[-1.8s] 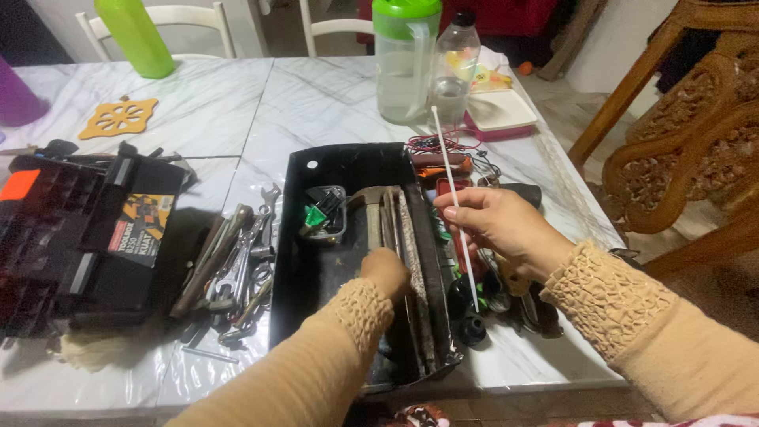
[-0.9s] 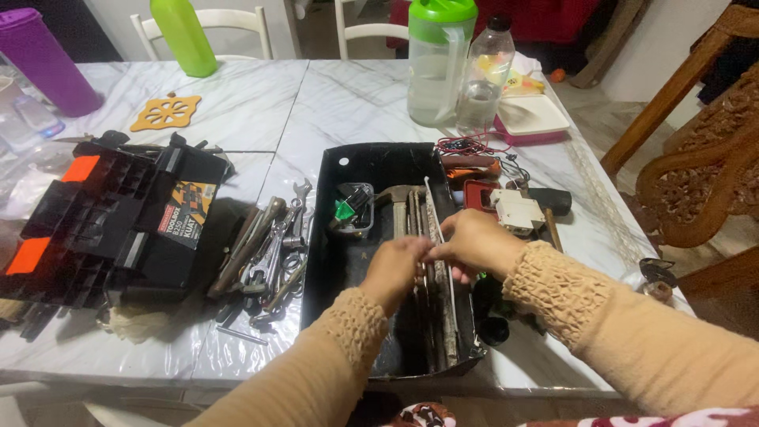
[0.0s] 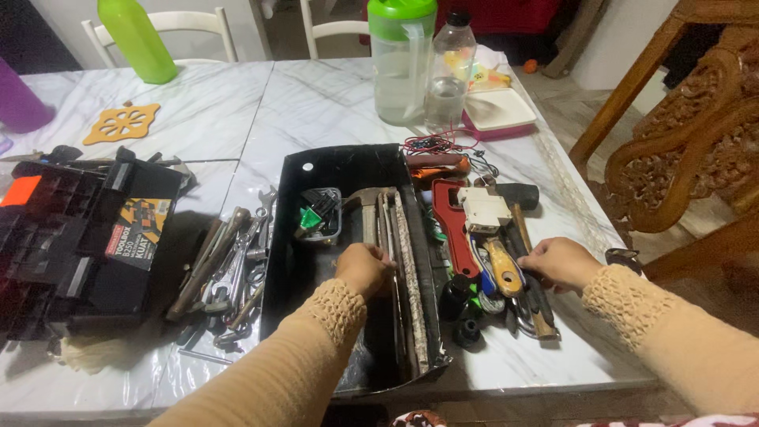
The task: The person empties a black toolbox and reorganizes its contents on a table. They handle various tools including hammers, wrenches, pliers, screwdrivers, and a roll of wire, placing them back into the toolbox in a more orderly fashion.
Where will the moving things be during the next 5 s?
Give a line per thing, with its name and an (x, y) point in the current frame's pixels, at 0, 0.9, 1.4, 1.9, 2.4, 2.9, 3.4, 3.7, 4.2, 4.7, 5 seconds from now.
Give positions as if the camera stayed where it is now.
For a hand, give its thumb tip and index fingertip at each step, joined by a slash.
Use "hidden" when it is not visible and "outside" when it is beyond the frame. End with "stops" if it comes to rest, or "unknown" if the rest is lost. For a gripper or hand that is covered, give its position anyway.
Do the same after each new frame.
thin white rod: (393, 268) (330, 252) (332, 244) (314, 253) (296, 257) (293, 256) (314, 252) (325, 250) (313, 255) (298, 234) hidden
large rusty pincers with orange bands: (522, 263) (530, 217) (543, 200) (557, 202) (575, 197) (556, 106) (532, 82) (521, 101) (517, 104) (507, 107) (505, 113)
left hand: (392, 264)/(389, 268) (326, 277)/(328, 270) (327, 270)/(334, 260) (318, 284)/(315, 281) (321, 291)/(311, 286) (324, 289)/(309, 282) (326, 280)/(309, 274) (323, 285)/(320, 285) (323, 281)/(313, 289) (325, 259)/(314, 261) (325, 259)/(313, 254)
right hand: (519, 264)/(533, 270) (551, 241)/(550, 244) (574, 238)/(576, 238) (586, 243)/(590, 240) (605, 243)/(604, 242) (591, 157)/(584, 151) (574, 137)/(565, 132) (566, 155)/(557, 148) (560, 158)/(551, 152) (552, 159)/(544, 153) (549, 163)/(538, 158)

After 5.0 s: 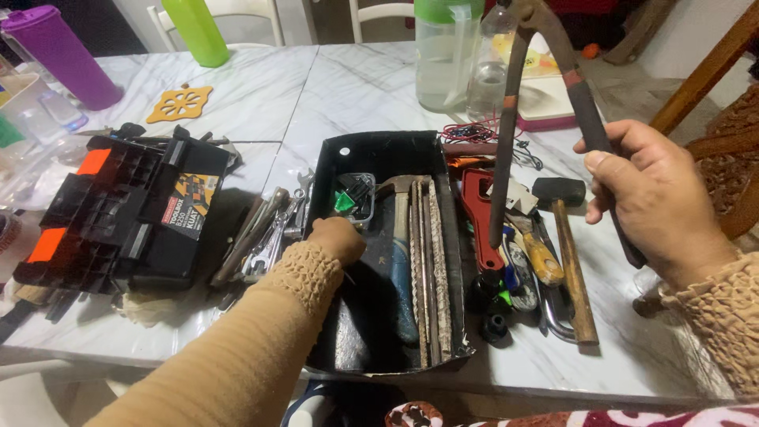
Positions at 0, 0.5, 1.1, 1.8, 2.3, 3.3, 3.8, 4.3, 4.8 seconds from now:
large rusty pincers with orange bands: (546, 101) (450, 125) (383, 197) (426, 248) (380, 237) (381, 248) (385, 246) stops
left hand: (352, 244)/(341, 238) (403, 176)/(436, 199) (388, 210)/(404, 212) (418, 243)/(417, 246) (375, 250)/(375, 251) (380, 270)/(369, 264) (390, 274)/(380, 265) (394, 277)/(375, 260) (391, 274)/(372, 255)
right hand: (591, 156)/(579, 151) (513, 169)/(495, 166) (420, 209)/(408, 198) (538, 189)/(518, 183) (557, 190)/(538, 182) (569, 208)/(557, 199) (581, 229)/(578, 223) (596, 243)/(592, 236) (585, 245)/(582, 242)

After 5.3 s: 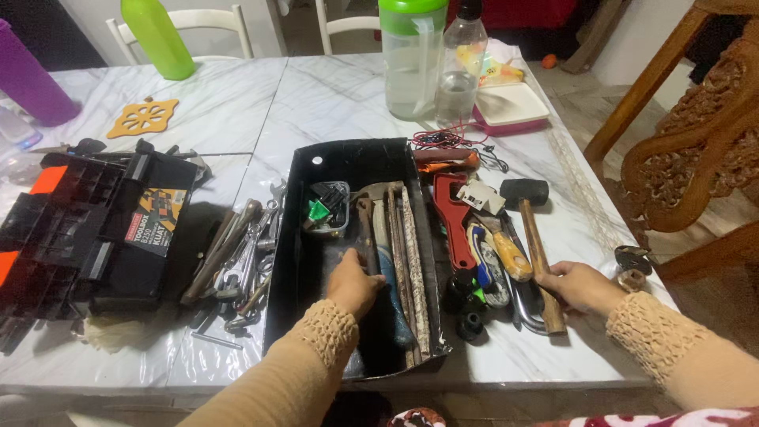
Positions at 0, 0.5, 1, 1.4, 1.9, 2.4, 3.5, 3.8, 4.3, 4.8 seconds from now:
large rusty pincers with orange bands: (368, 251) (362, 220) stops
black mallet with wooden handle: (536, 247) (553, 165) (377, 216) (385, 224) (393, 232) (385, 249) stops
scraper with yellow wooden handle: (505, 246) (505, 246) (505, 246) (505, 246) (505, 246) (505, 246) (412, 226) (350, 229) (360, 230) (352, 216)
pliers with blue and cream handles: (484, 253) (484, 253) (484, 253) (484, 253) (484, 253) (484, 253) (487, 250) (493, 248) (503, 218) (393, 223)
left hand: (381, 280)/(361, 264) (378, 242)/(357, 232) (382, 204)/(389, 216) (394, 226)/(390, 233) (391, 220)/(385, 225) (408, 225)/(409, 219) (423, 223)/(427, 221) (366, 229)/(367, 228) (376, 217)/(375, 223) (381, 221)/(367, 211)
right hand: (538, 276)/(537, 285) (559, 203)/(552, 210) (432, 218)/(421, 210) (521, 215)/(509, 207) (514, 223)/(521, 229) (494, 215)/(509, 233) (497, 253)/(509, 246) (510, 250)/(517, 241) (520, 222)/(520, 225) (435, 221)/(433, 219)

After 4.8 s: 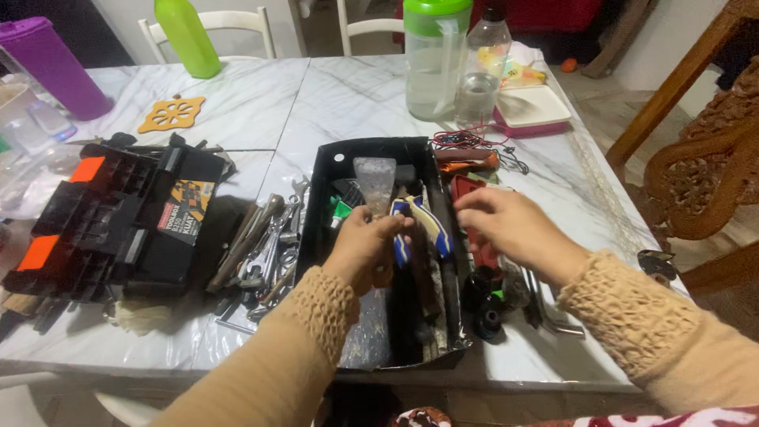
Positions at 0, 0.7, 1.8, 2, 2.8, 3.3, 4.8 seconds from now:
scraper with yellow wooden handle: (377, 213) (404, 213) (366, 251) (367, 251) (378, 235) (395, 249) (360, 256)
pliers with blue and cream handles: (419, 222) (431, 243) (413, 236) stops
dark long-handled pincers: (561, 268) (561, 268) (540, 249) (545, 242) (437, 225) (430, 239) (433, 277)
putty knife with mottled grey handle: (522, 274) (522, 274) (522, 274) (522, 274) hidden hidden (518, 245)
white circuit breaker: (507, 199) (507, 199) (507, 199) (504, 196) (502, 224) stops
left hand: (407, 219)/(392, 209) (425, 216)/(416, 217) (378, 253)/(377, 258) (380, 258)/(380, 260) (399, 243)/(390, 237) (407, 247)/(407, 244) (352, 255)/(368, 248)
right hand: (461, 221)/(458, 218) (548, 275)/(558, 280) (560, 252)/(565, 263) (567, 244)/(571, 245) (466, 223)/(464, 227) (448, 256)/(444, 243) (520, 274)/(538, 282)

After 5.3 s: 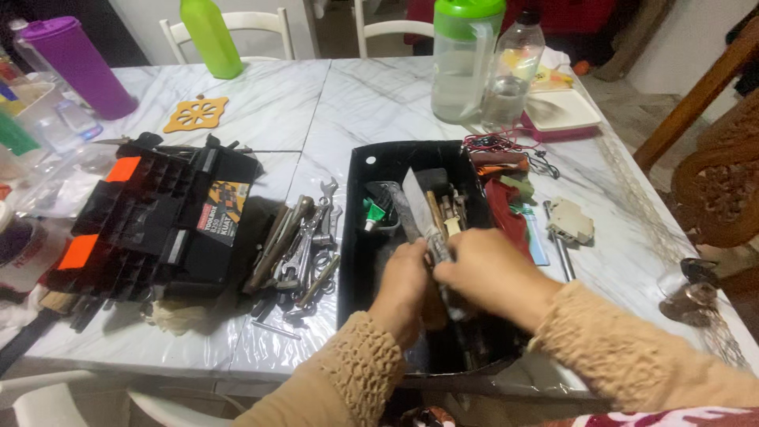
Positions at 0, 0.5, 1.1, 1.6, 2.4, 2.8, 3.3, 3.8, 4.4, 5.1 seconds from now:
scraper with yellow wooden handle: (409, 231) (390, 244) (411, 263) (400, 250) (407, 256) (426, 263) (434, 257) (431, 306) stops
putty knife with mottled grey handle: (433, 237) (412, 255) (451, 264) (413, 259) (406, 258) (405, 247) (409, 246) (408, 248) hidden hidden
red plastic wrench: (508, 217) (508, 217) (508, 217) (508, 217) (508, 217) (508, 217) (508, 217) (508, 217) (524, 227) (545, 224)
green-handled chisel: (540, 299) (540, 299) (540, 299) (540, 299) (540, 299) (540, 299) (540, 299) (540, 299) (540, 299) (532, 273)
left hand: (421, 241)/(437, 252) (414, 251)/(424, 259) (416, 254)/(432, 287) (407, 278)/(421, 274) (404, 273)/(389, 271) (405, 280)/(396, 268) (418, 269)/(398, 246) (398, 254)/(394, 242) (465, 216)/(456, 197) (434, 234)/(443, 223)
right hand: (443, 265)/(450, 263) (423, 311)/(433, 268) (489, 218)/(481, 225) (445, 213)/(433, 213) (510, 168)/(499, 169) (542, 177)/(529, 178) (551, 194)/(538, 192) (564, 208)/(551, 210) (514, 259)/(532, 270) (532, 294)/(553, 296)

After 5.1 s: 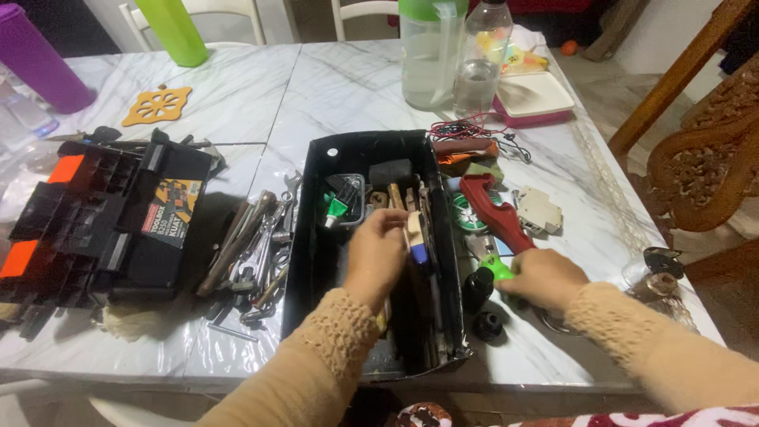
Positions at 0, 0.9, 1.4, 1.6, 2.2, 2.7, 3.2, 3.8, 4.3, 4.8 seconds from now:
red plastic wrench: (498, 219) (486, 249) stops
green-handled chisel: (495, 267) (366, 252) (365, 251) (367, 255) (392, 227) (334, 241) (371, 249) (384, 248) (389, 246) (350, 260)
chrome L-shaped socket wrench: (548, 320) (548, 320) (532, 288) (539, 287) (574, 174) (325, 243) (375, 259) (386, 262) (412, 294) (395, 275)
left hand: (395, 230)/(404, 218) (365, 247)/(386, 253) (358, 245)/(379, 249) (359, 247)/(379, 250) (426, 217)/(437, 212) (358, 218)/(367, 219) (379, 232)/(393, 239) (400, 230)/(412, 238) (411, 228)/(419, 237) (361, 239)/(369, 247)
right hand: (498, 287)/(519, 288) (538, 242)/(558, 257) (537, 306)/(557, 306) (544, 292)/(564, 310) (654, 67)/(648, 90) (414, 138)/(415, 165) (395, 322)/(404, 329) (408, 312)/(419, 321) (418, 324)/(424, 330) (532, 259)/(529, 245)

